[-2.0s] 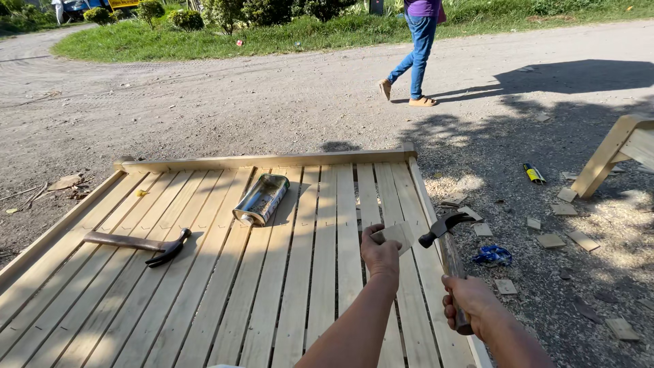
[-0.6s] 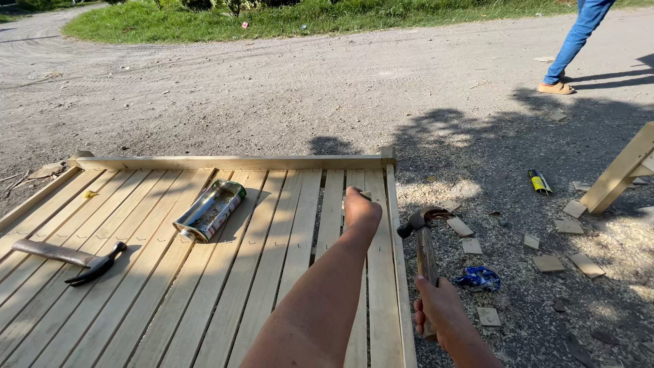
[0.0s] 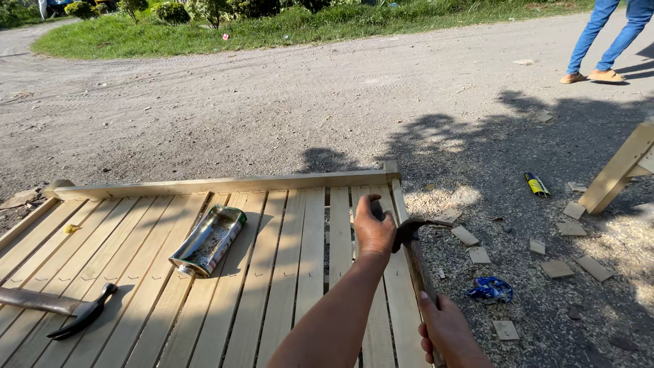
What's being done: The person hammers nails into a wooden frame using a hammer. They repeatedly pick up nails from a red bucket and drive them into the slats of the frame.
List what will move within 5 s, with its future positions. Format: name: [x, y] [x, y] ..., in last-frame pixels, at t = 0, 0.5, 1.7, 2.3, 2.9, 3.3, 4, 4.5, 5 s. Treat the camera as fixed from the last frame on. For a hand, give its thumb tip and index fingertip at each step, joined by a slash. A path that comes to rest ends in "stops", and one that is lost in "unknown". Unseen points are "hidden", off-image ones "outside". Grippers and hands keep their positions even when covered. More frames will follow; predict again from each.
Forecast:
claw hammer with yellow-brown wooden handle: [420, 274] [421, 283] [443, 176] [443, 183] [446, 171] [421, 227] [419, 229] [414, 231] [429, 225]
wooden wedge: [376, 210] [394, 212] [387, 216] [387, 221] [386, 224] stops
left hand: [392, 213]/[378, 197] [410, 234]/[394, 193] [399, 225]/[388, 193] [396, 231]/[384, 198] [395, 235]/[382, 201] [396, 237]/[382, 203] stops
right hand: [422, 296]/[421, 310] [431, 307]/[429, 322] [437, 233]/[442, 241] [439, 237]/[441, 245] [441, 229]/[442, 238] [430, 259]/[438, 276] [432, 256]/[443, 274] [424, 264]/[438, 278] [441, 250]/[437, 271]

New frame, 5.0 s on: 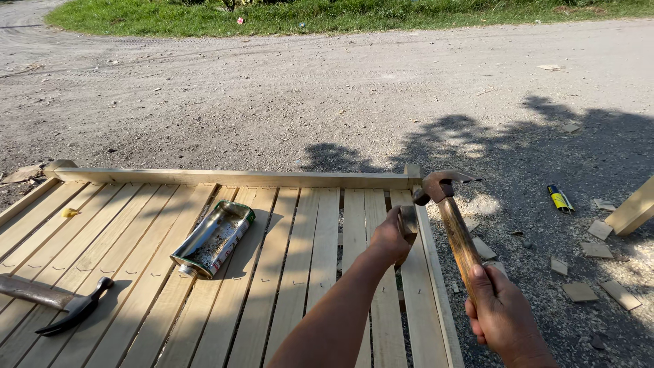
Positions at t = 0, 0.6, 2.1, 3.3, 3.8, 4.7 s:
claw hammer with yellow-brown wooden handle: [459, 233] [455, 262] [455, 259] [540, 318] [496, 302] [471, 221]
wooden wedge: [407, 231] [408, 233] [419, 241] [438, 264] [430, 224] [404, 227]
left hand: [412, 244]/[398, 208] [405, 246]/[403, 213] [398, 219]/[394, 197] [490, 287]/[505, 257] [441, 249]/[426, 204] [412, 241]/[401, 205]
right hand: [473, 262]/[464, 285] [479, 291]/[479, 314] [461, 287]/[473, 294] [518, 330]/[517, 338] [489, 333]/[488, 335] [474, 269]/[467, 286]

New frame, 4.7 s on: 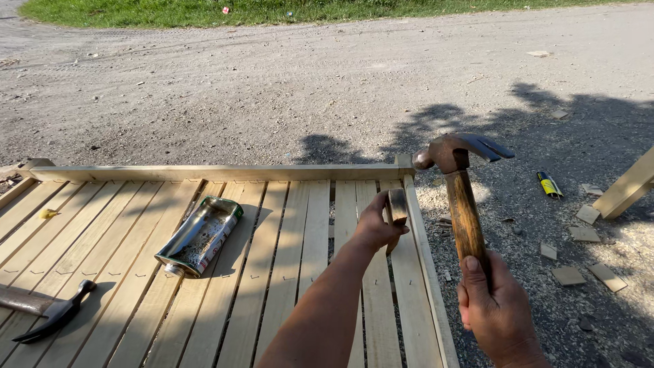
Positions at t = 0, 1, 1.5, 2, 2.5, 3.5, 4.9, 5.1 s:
claw hammer with yellow-brown wooden handle: [464, 210] [436, 243] [441, 235] [455, 244] [412, 262] [424, 265] [439, 243] [450, 216]
wooden wedge: [396, 217] [395, 220] [396, 217] [399, 217] [398, 218] [401, 236] stops
left hand: [405, 231]/[393, 195] [407, 233]/[394, 197] [406, 235]/[393, 200] [411, 241]/[396, 208] [407, 239]/[392, 211] [415, 257]/[397, 226] [419, 250]/[399, 218] [416, 250]/[396, 217]
right hand: [467, 258]/[461, 275] [445, 275]/[444, 294] [449, 269]/[456, 285] [457, 266]/[448, 286] [414, 265]/[410, 290] [432, 283]/[423, 303] [449, 279]/[461, 287] [461, 264]/[471, 274]

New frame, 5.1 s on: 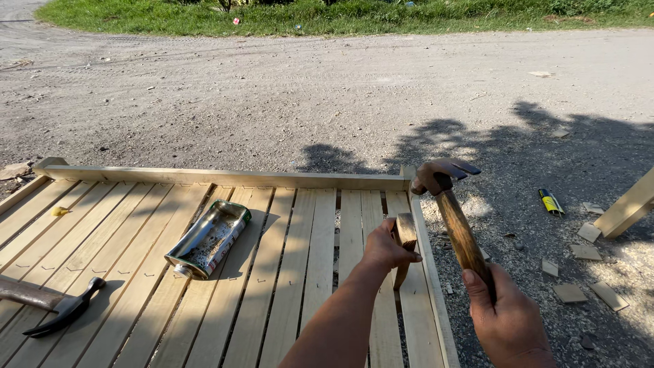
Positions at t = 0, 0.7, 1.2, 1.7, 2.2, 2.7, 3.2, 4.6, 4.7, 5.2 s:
claw hammer with yellow-brown wooden handle: [457, 227] [440, 257] [390, 248] [285, 250] [234, 226] [200, 246] [54, 331] outside [97, 341] [393, 259]
wooden wedge: [405, 245] [405, 250] [396, 260] [396, 260] [396, 260] [396, 260] [396, 260] [396, 260] [396, 260] [403, 243]
cut-open metal tin: [208, 239] [208, 239] [208, 239] [208, 239] [214, 236] [224, 250] [76, 347] outside stops
left hand: [421, 260]/[402, 227] [423, 263]/[404, 232] [368, 265]/[357, 241] [261, 266]/[256, 250] [239, 260]/[239, 260] [243, 282]/[243, 274] [149, 343]/[150, 333] [85, 364]/[54, 338] [133, 337]/[113, 308] [394, 282]/[374, 227]
right hand: [467, 273]/[476, 284] [449, 286]/[456, 293] [399, 272]/[399, 292] [292, 262]/[296, 290] [240, 234]/[247, 264] [208, 254]/[215, 287] [72, 331]/outside outside [112, 343]/outside [397, 278]/[391, 308]

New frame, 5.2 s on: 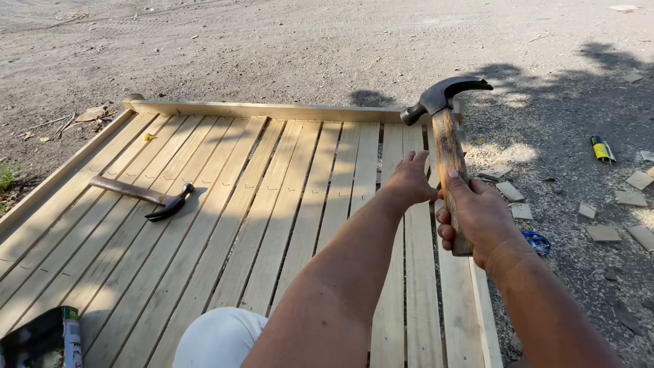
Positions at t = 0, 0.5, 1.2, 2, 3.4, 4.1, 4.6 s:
claw hammer with yellow-brown wooden handle: [449, 155] [491, 173] [505, 146] [477, 170] [470, 232] [467, 241] [468, 242]
left hand: [439, 197]/[423, 149] [470, 173]/[453, 133] [462, 176]/[451, 143] [454, 176]/[443, 145] [454, 177]/[445, 141] stops
right hand: [451, 170]/[443, 197] [488, 194]/[484, 214] [493, 182]/[493, 198] [476, 200]/[482, 217] [465, 254]/[469, 273] [458, 264]/[467, 279] [456, 271]/[473, 276]

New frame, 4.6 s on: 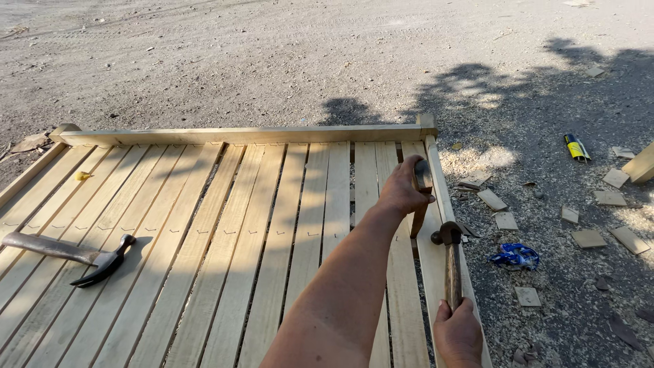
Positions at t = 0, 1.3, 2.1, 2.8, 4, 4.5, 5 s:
claw hammer with yellow-brown wooden handle: [453, 268] [459, 268] [445, 258] [442, 259] [475, 220] [471, 229] [467, 241]
right hand: [443, 302]/[461, 305] [451, 298]/[464, 304] [441, 290]/[459, 290] [438, 292]/[453, 290] [460, 243]/[473, 250] [450, 259]/[465, 265] [452, 266]/[468, 275]

